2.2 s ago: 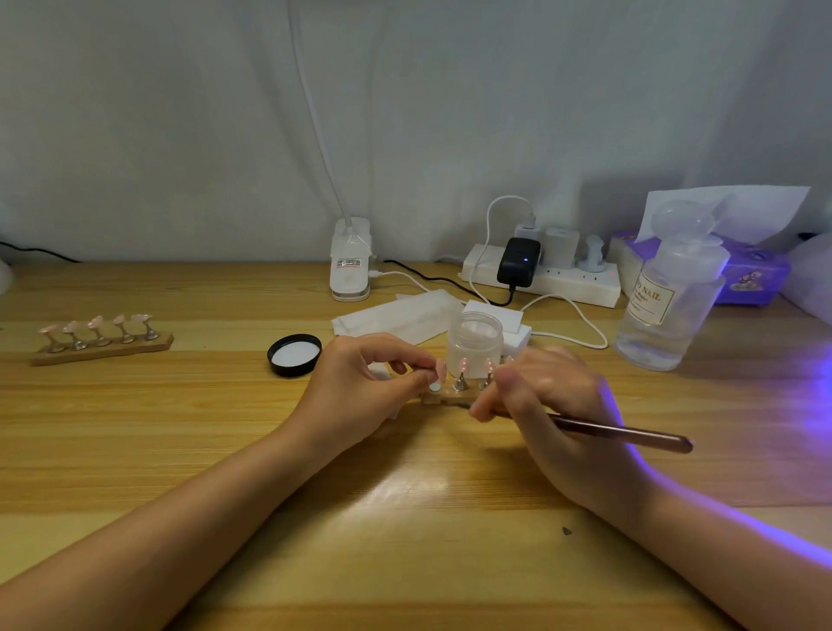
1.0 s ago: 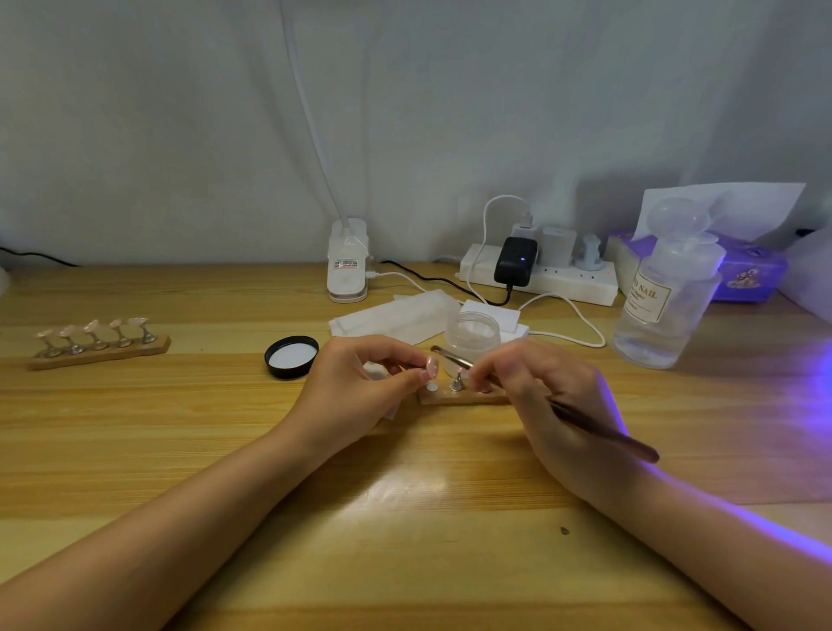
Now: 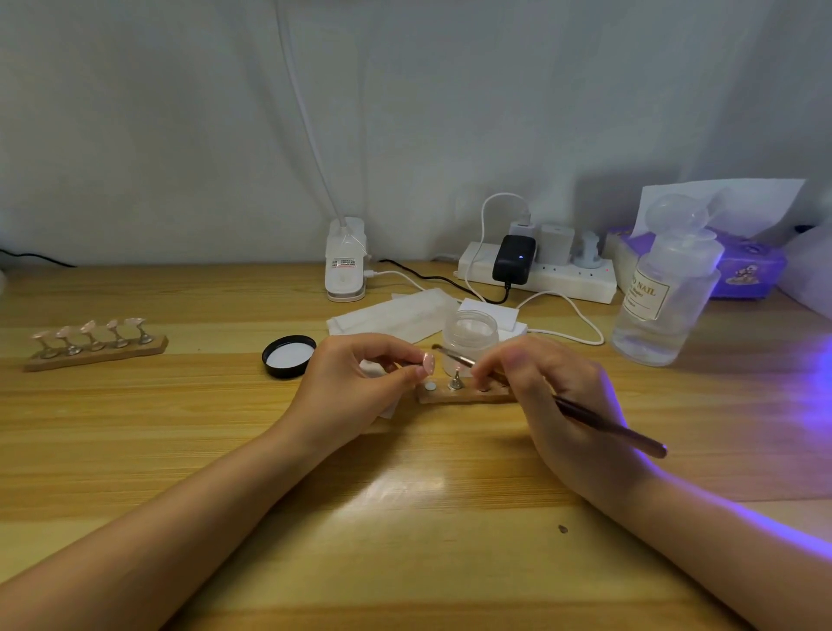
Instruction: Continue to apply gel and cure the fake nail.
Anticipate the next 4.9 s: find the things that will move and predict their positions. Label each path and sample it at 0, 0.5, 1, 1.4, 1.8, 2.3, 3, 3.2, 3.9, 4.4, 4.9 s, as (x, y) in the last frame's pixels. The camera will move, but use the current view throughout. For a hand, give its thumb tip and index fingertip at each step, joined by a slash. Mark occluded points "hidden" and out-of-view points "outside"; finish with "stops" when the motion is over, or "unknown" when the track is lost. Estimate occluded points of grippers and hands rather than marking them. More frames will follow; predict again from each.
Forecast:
brown nail gel brush: (550, 399) (547, 406) (557, 405) (553, 397) (550, 397) (563, 386) (547, 391) (560, 405) (553, 397) (566, 408) (543, 398)
right hand: (506, 346)/(469, 380) (501, 346)/(465, 391) (508, 347)/(470, 390) (513, 344)/(471, 381) (506, 341)/(469, 380) (520, 332)/(483, 362) (503, 337)/(465, 369) (513, 346)/(476, 394) (508, 344)/(469, 382) (513, 346)/(480, 393) (497, 344)/(464, 373)

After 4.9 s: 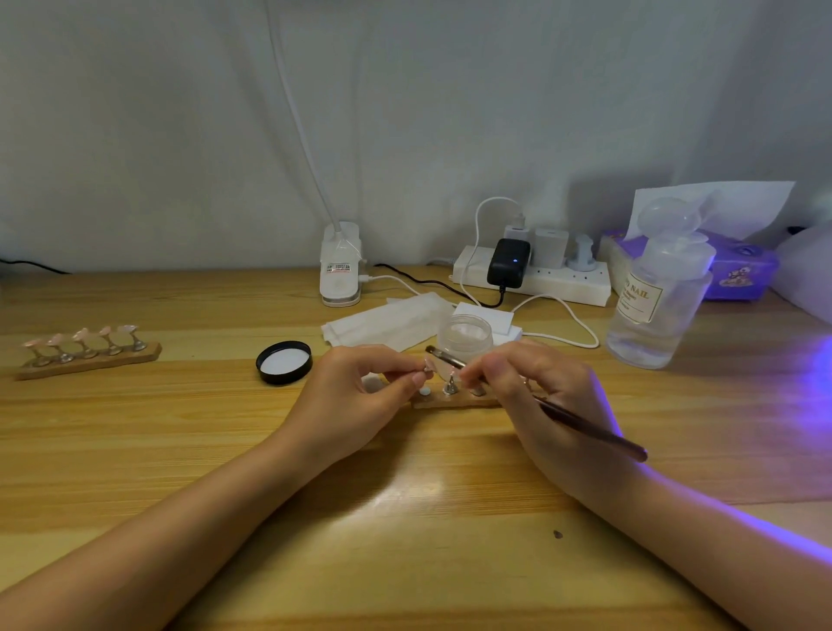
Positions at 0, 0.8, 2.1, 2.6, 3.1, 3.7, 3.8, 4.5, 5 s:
brown nail gel brush: (536, 403) (542, 401) (569, 404) (560, 399) (541, 393) (560, 409) (550, 396) (557, 408) (548, 398)
right hand: (489, 349)/(457, 378) (497, 347)/(460, 386) (521, 340)/(476, 389) (517, 339)/(472, 384) (498, 343)/(463, 376) (507, 346)/(473, 396) (506, 341)/(471, 374) (509, 347)/(473, 398) (505, 341)/(467, 380)

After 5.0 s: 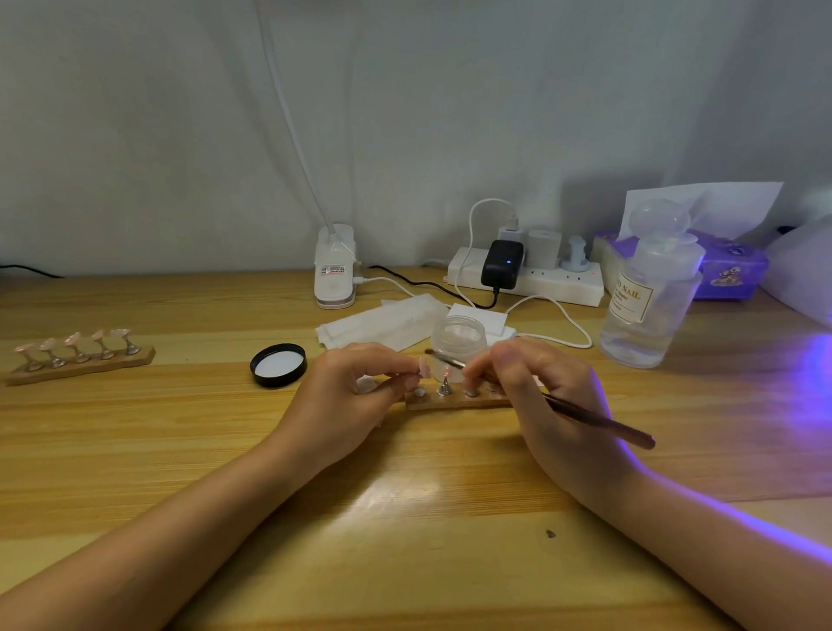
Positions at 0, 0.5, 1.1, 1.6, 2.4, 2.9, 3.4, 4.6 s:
right hand: (496, 343)/(460, 381) (482, 351)/(450, 379) (503, 348)/(468, 401) (503, 344)/(462, 391) (507, 347)/(466, 399) (499, 343)/(462, 382) (509, 342)/(468, 387) (504, 336)/(466, 379)

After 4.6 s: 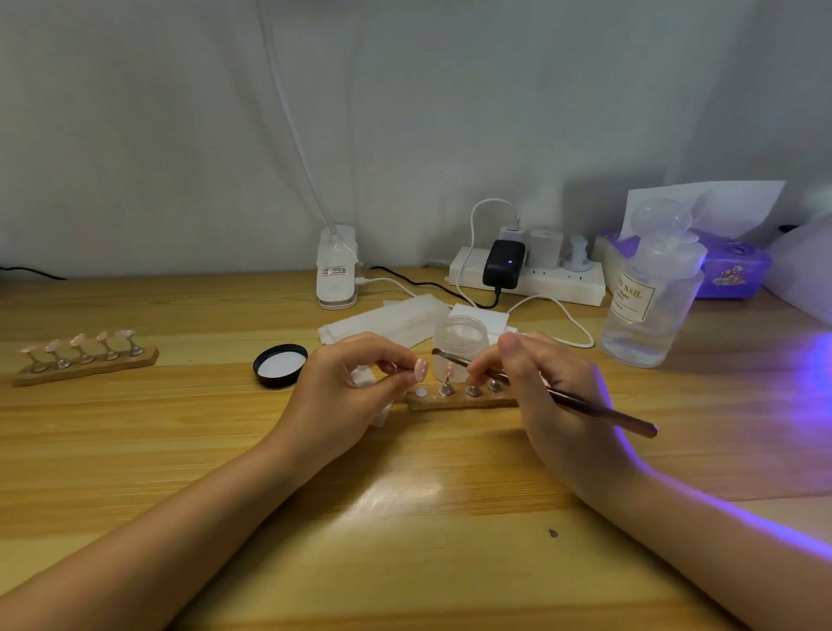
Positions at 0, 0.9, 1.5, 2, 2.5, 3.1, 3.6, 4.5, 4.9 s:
brown nail gel brush: (545, 392) (542, 390) (539, 400) (534, 407) (535, 417) (533, 414) (537, 409) (539, 394) (567, 394)
right hand: (506, 336)/(468, 379) (501, 334)/(464, 375) (490, 343)/(455, 378) (485, 348)/(453, 380) (480, 358)/(451, 386) (482, 356)/(451, 386) (486, 354)/(457, 386) (500, 338)/(456, 372) (534, 333)/(478, 382)

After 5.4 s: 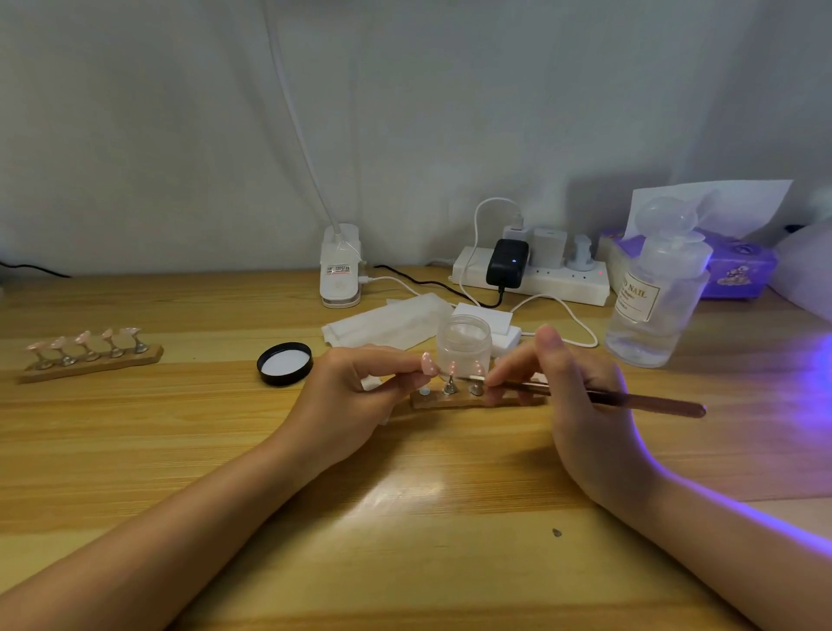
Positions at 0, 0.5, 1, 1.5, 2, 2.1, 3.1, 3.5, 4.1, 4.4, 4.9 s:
brown nail gel brush: (575, 393) (557, 392) (554, 398) (550, 398) (541, 398) (549, 403) (560, 404) (546, 406) (569, 385) (572, 378) (569, 376)
left hand: (427, 376)/(447, 350) (425, 374)/(446, 354) (431, 376)/(446, 355) (428, 377)/(443, 359) (427, 375)/(442, 364) (426, 377)/(441, 365) (427, 378)/(444, 361) (426, 379)/(445, 361) (430, 372)/(433, 367) (445, 392)/(438, 388) (453, 398)/(444, 366)
right hand: (535, 331)/(483, 382) (519, 337)/(473, 376) (512, 341)/(469, 376) (510, 341)/(467, 377) (498, 346)/(459, 378) (504, 346)/(464, 386) (516, 345)/(475, 390) (498, 348)/(461, 385) (538, 317)/(488, 346) (540, 311)/(489, 350) (534, 320)/(490, 345)

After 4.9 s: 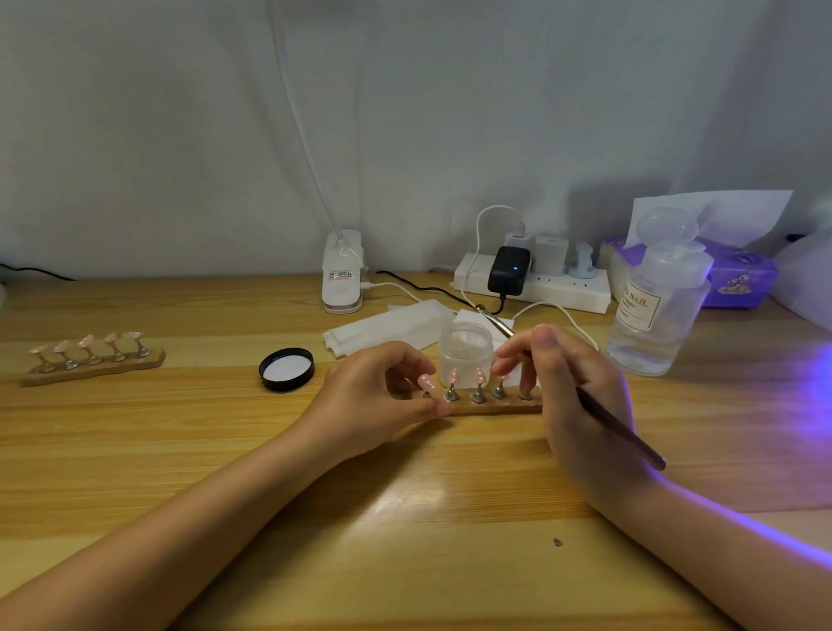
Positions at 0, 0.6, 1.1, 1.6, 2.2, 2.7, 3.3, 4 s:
brown nail gel brush: (571, 385) (569, 387) (570, 386) (585, 309) (514, 268) (590, 281) (560, 404) (571, 424)
pink fake nail on metal peg: (451, 386) (448, 389) (458, 390) (429, 349) stops
left hand: (454, 406)/(446, 373) (461, 402)/(462, 388) (467, 391)/(464, 385) (436, 363)/(442, 339) stops
right hand: (536, 329)/(492, 354) (532, 333)/(493, 358) (516, 334)/(493, 346) (531, 262)/(509, 295) (461, 237)/(485, 282) (553, 234)/(550, 281) (539, 338)/(475, 357) (542, 348)/(478, 385)

